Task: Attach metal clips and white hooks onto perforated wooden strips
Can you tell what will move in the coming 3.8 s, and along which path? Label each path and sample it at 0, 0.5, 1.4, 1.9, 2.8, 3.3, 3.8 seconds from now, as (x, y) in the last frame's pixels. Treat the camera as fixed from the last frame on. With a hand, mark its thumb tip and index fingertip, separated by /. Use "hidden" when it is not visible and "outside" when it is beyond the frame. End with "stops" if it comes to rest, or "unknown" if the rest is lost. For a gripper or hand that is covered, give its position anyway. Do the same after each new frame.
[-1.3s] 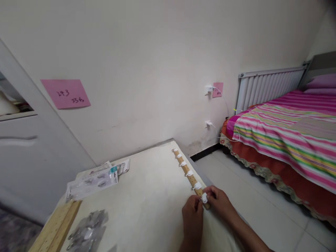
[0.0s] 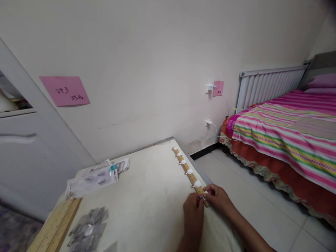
right hand: (206, 195)/(204, 192) (204, 195)/(205, 193) (204, 194)/(205, 192) (204, 192)/(205, 193) (204, 195)/(206, 193) (203, 191)/(206, 192) (210, 184)/(211, 184)

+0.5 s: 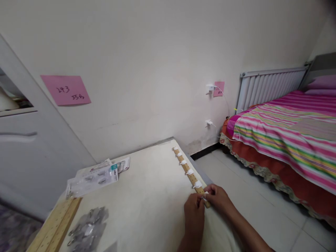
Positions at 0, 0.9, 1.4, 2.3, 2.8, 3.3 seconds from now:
right hand: (205, 195)/(205, 193) (205, 195)/(206, 193) (205, 193)/(206, 193) (205, 196)/(206, 193) (204, 192)/(206, 193) (211, 185)/(211, 185)

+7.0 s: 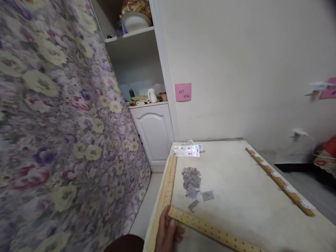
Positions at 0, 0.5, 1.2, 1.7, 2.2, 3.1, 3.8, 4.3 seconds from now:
perforated wooden strip: (223, 237) (232, 223) (234, 225) (237, 226) (240, 226) stops
metal clip with clear square pad: (194, 205) (194, 205) (194, 205) (194, 203) (196, 209) (211, 222) (198, 234) (185, 214)
left hand: (172, 218)/(168, 207) (184, 223)/(177, 214) (181, 225)/(181, 214) (189, 209)/(192, 208) (192, 213)/(195, 217) (210, 224)/(209, 223) (198, 233)/(196, 245) (182, 227)/(183, 222)

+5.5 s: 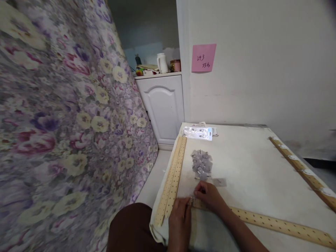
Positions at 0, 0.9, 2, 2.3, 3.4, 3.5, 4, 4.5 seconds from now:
perforated wooden strip: (253, 218) (253, 218) (253, 218) (253, 218) (245, 212) (245, 210) stops
metal clip with clear square pad: (192, 199) (192, 199) (193, 198) (193, 198) (186, 184) stops
left hand: (190, 205)/(193, 201) (190, 205)/(194, 204) (190, 207)/(194, 204) (189, 207)/(191, 201) (187, 206)/(186, 200) (187, 206)/(186, 199) (188, 206)/(187, 198) (204, 210)/(205, 208)
right hand: (197, 194)/(197, 195) (197, 194)/(197, 194) (195, 198)/(195, 191) (206, 200)/(205, 193) (226, 207)/(221, 200) (226, 207)/(221, 200) (227, 181)/(224, 178) (231, 196)/(228, 197)

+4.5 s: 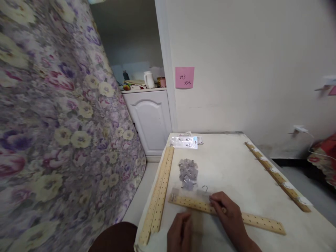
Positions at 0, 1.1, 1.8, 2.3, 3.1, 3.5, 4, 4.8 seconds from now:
metal clip with clear square pad: (204, 195) (194, 219) (191, 198) (190, 199) (188, 201) stops
left hand: (189, 219)/(191, 217) (193, 211)/(192, 221) (187, 212)/(188, 212) (186, 212)/(189, 215) (185, 217)/(188, 206) stops
right hand: (213, 201)/(211, 203) (197, 214)/(195, 211) (195, 196)/(194, 195) (194, 195)/(194, 195) (193, 196)/(193, 197) (193, 196)/(192, 196) (193, 195)/(193, 196) (190, 196)/(191, 193)

